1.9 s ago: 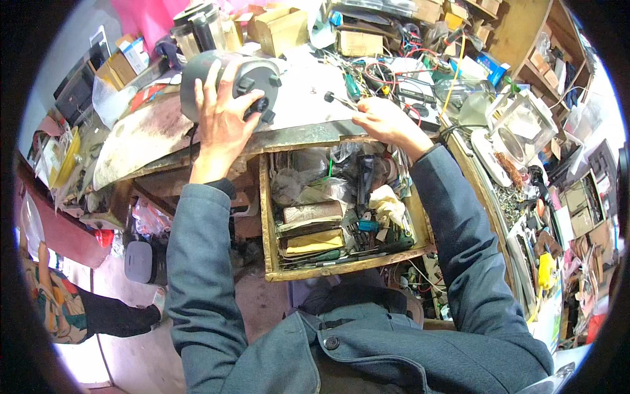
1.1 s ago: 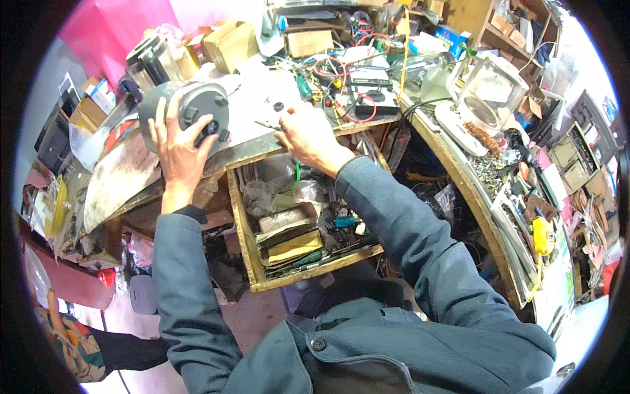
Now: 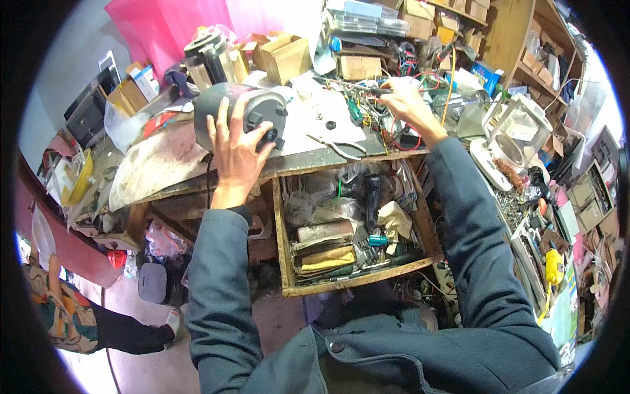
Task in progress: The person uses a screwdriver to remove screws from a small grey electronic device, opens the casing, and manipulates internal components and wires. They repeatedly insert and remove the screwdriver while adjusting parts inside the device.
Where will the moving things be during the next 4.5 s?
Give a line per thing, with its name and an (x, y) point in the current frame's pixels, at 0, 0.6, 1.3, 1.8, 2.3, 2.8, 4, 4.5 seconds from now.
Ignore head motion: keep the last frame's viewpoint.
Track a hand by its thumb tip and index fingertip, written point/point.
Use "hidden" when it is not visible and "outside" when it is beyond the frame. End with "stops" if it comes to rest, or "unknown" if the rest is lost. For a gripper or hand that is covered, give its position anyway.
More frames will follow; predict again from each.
long screwdriver with black and yellow handle: (379, 92) (366, 199) (361, 199) (358, 183) (367, 177) (370, 173) (373, 180) (374, 180)
right hand: (381, 99)/(383, 98) (428, 245)/(430, 232) (414, 238)/(414, 224) (421, 220)/(412, 207) (421, 210)/(413, 184) (466, 185)/(437, 187) (441, 224)/(449, 193) (440, 233)/(451, 191)

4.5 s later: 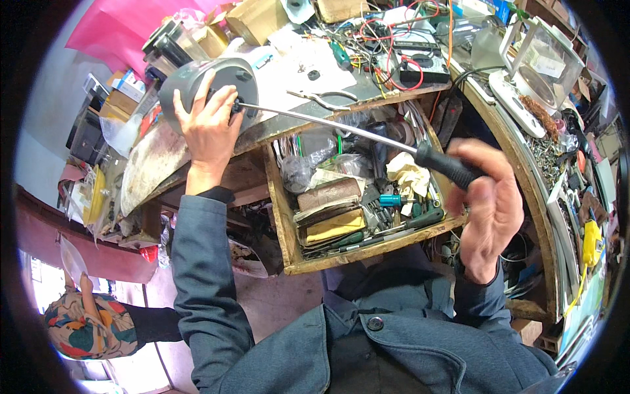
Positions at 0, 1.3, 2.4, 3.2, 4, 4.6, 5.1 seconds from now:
long screwdriver with black and yellow handle: (364, 134) (369, 133) (356, 127) (363, 132) (397, 132) (413, 118) (430, 137)
black round drive coupler: hidden (237, 104) (236, 104) (243, 105) (263, 121) (303, 180) (309, 186)
right hand: (460, 201)/(472, 143) (462, 184)/(471, 151) (462, 173)/(468, 140) (467, 171)/(470, 147) (522, 150)/(529, 133) (468, 67)/outside (326, 183)/(332, 178)

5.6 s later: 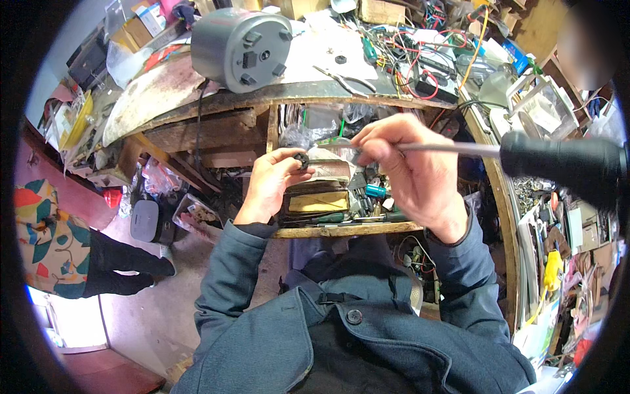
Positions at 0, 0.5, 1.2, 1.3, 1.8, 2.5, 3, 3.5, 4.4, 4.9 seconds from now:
long screwdriver with black and yellow handle: (472, 150) (332, 142) (340, 166) stops
black round drive coupler: (301, 162) (292, 166) (317, 137) (310, 138) (318, 144) (317, 143) (320, 146) (323, 149) hidden hidden
small black round cap: (341, 59) (341, 59) (341, 59) (341, 59) (341, 59) (324, 110) (329, 142) (329, 145) hidden hidden
left hand: (296, 161)/(303, 153) (290, 171)/(294, 153) (317, 144)/(315, 130) (314, 141)/(313, 133) (321, 145)/(317, 143) (324, 151)/(309, 134) (325, 158)/(313, 137) (324, 162)/(317, 140) (324, 169)/(316, 150) (320, 168)/(314, 150)
right hand: (361, 146)/(368, 142) (356, 158)/(364, 157) (349, 166)/(357, 158) (347, 150)/(354, 147) (347, 66)/(349, 64) (327, 117)/(322, 104) (327, 155)/(325, 137) (331, 157)/(325, 140) (319, 157)/(319, 155) (317, 159)/(318, 161)

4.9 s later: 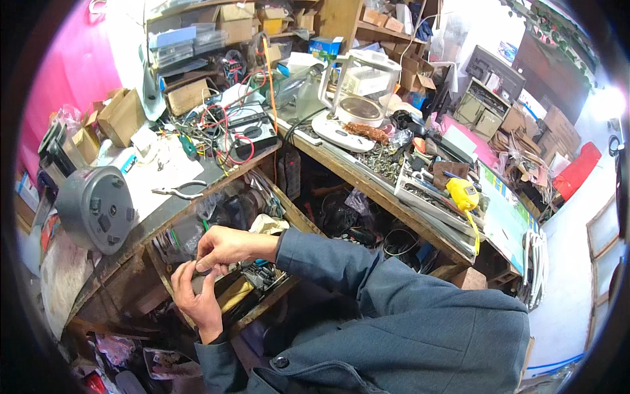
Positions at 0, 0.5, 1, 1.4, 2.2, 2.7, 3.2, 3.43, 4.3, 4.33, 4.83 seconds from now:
long screwdriver with black and yellow handle: (223, 259) (223, 259) (223, 259) (223, 259) (223, 259) (223, 259) (206, 262) (209, 262) (209, 267) stops
left hand: (208, 273)/(193, 264) (210, 274)/(179, 259) (260, 320)/(249, 309) (259, 324)/(249, 314) (267, 320)/(257, 311) (265, 317)/(255, 309) (256, 318)/(245, 305) (251, 316)/(242, 302) (70, 224)/(54, 223) (66, 221)/(52, 220) (68, 210)/(62, 204)
right hand: (199, 269)/(203, 268) (170, 230)/(175, 222) (418, 1)/(416, 5) (382, 85)/(382, 87) (421, 55)/(425, 58) (299, 14)/(293, 5) (210, 254)/(213, 248) (221, 262)/(221, 254) (224, 265)/(225, 259) stops

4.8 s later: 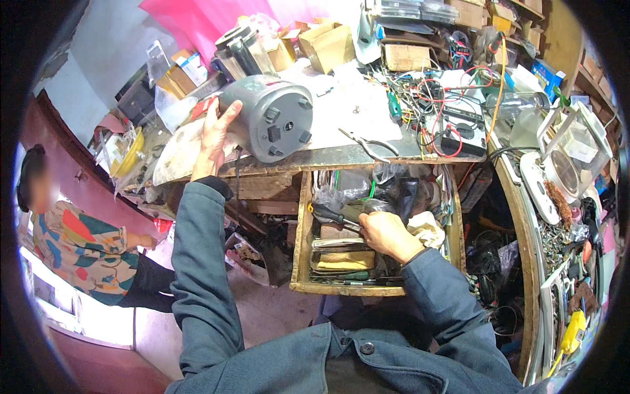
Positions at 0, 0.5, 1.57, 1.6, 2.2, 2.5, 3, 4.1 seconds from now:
grey blender motor base: (266, 116) (261, 120) (297, 122) (295, 121) (260, 108) (282, 107) (289, 115) (281, 126)
left hand: (237, 103)/(233, 94) (238, 109)/(223, 97) (296, 147)/(266, 125) (295, 145)/(265, 124) (287, 144)/(275, 122) (298, 150)/(294, 130) (309, 162)/(306, 143) (261, 133)/(257, 109)
right hand: (363, 229)/(368, 226) (363, 230)/(368, 224) (364, 228)/(367, 223) (363, 228)/(366, 222) (363, 228)/(367, 223) (362, 227)/(370, 222) (377, 153)/(381, 148) (344, 132)/(349, 122)

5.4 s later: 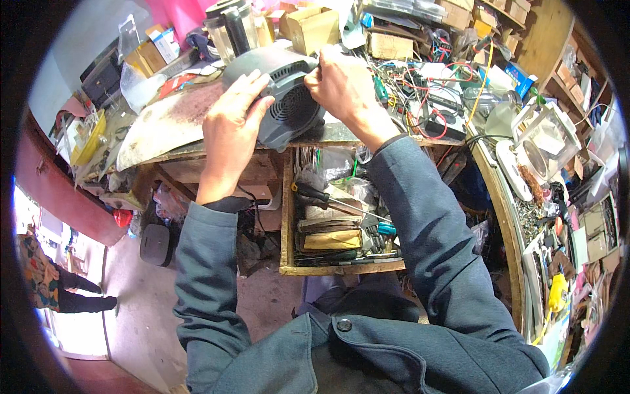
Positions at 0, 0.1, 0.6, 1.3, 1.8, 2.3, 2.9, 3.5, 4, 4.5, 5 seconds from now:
left hand: (270, 99)/(266, 79) (276, 97)/(271, 77) (280, 94)/(276, 73) (279, 94)/(276, 73) (279, 94)/(275, 73) (280, 94)/(277, 73) (282, 93)/(277, 72) (283, 95)/(278, 75) (280, 98)/(273, 72) (280, 100)/(274, 72) (275, 98)/(273, 72)
right hand: (314, 72)/(327, 67) (316, 71)/(327, 67) (321, 67)/(327, 61) (320, 65)/(325, 65) (320, 71)/(327, 63) (321, 67)/(326, 67) (327, 72)/(330, 69) (348, 78)/(349, 71) (303, 86)/(308, 73) (285, 92)/(282, 79) (283, 95)/(283, 79)

